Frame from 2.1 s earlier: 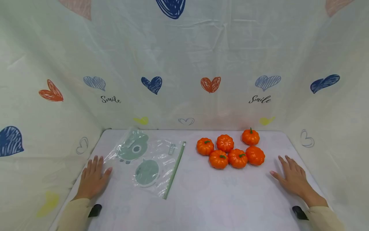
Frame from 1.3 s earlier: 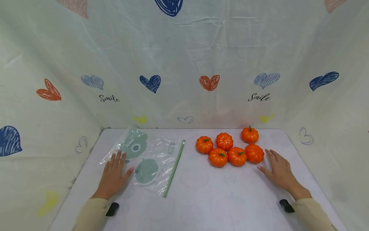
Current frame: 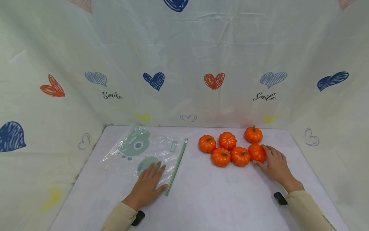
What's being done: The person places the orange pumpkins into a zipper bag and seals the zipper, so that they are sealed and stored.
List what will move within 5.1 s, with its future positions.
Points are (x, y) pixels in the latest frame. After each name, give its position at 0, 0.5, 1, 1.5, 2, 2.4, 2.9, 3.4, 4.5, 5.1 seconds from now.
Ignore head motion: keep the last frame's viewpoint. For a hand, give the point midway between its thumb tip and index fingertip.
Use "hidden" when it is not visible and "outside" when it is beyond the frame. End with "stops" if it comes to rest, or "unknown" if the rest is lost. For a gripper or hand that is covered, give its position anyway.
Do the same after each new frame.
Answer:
small orange pumpkin: (257, 153) (257, 153) (257, 153) (259, 154) (262, 153) (264, 154) (264, 153) (259, 151) (239, 152) (219, 158)
left hand: (163, 177) (173, 184) (174, 188) (169, 183) (164, 179) (163, 180) (163, 177) (163, 175) (163, 173) (163, 172)
right hand: (258, 156) (258, 156) (259, 157) (260, 157) (264, 157) (267, 158) (267, 157) (261, 155) (240, 156) (219, 162)

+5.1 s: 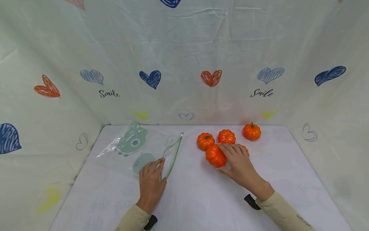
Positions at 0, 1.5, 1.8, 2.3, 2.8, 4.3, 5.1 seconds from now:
small orange pumpkin: (217, 155) (184, 163) (180, 164) (174, 164) (169, 164) (156, 165) (156, 165)
right hand: (217, 159) (182, 166) (178, 166) (171, 167) (166, 166) (164, 167) (212, 161)

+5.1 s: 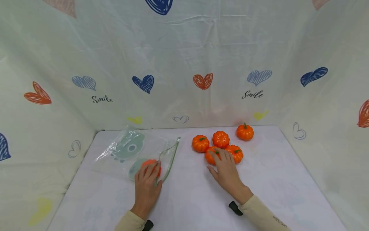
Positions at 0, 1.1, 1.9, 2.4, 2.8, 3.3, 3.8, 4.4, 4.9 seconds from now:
small orange pumpkin: (234, 154) (234, 154) (233, 154) (234, 157) (238, 160) (231, 160) (204, 166) (184, 170) (171, 170)
right hand: (207, 162) (231, 158) (231, 157) (232, 160) (236, 163) (227, 164) (202, 171) (180, 175) (166, 175)

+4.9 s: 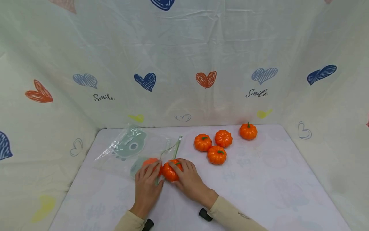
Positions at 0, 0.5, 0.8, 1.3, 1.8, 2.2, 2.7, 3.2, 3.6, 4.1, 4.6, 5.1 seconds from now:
small orange pumpkin: (172, 170) (166, 169) (164, 170) (164, 169) (160, 169) (156, 168) stops
right hand: (168, 175) (162, 171) (161, 169) (167, 169) (163, 170) (167, 168) (194, 158) (214, 157) (216, 158) (215, 158) (215, 158) (214, 162)

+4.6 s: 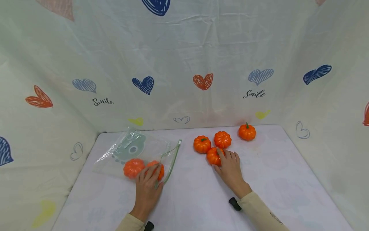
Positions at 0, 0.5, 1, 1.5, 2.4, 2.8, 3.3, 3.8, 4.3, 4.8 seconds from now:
small orange pumpkin: (216, 157) (215, 161) (205, 164) (191, 167) (171, 169) (166, 168) (165, 168) (166, 168) (158, 169) (158, 169)
right hand: (214, 160) (214, 163) (203, 167) (189, 170) (169, 171) (164, 168) (163, 168) (170, 170) (164, 171) (179, 166)

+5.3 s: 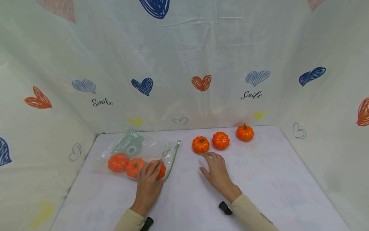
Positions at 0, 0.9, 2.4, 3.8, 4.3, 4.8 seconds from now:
small orange pumpkin: (245, 133) (245, 133) (245, 133) (244, 133) (247, 137) (239, 141)
right hand: (199, 163) (232, 158) (243, 140) (240, 135) (243, 138) (237, 144)

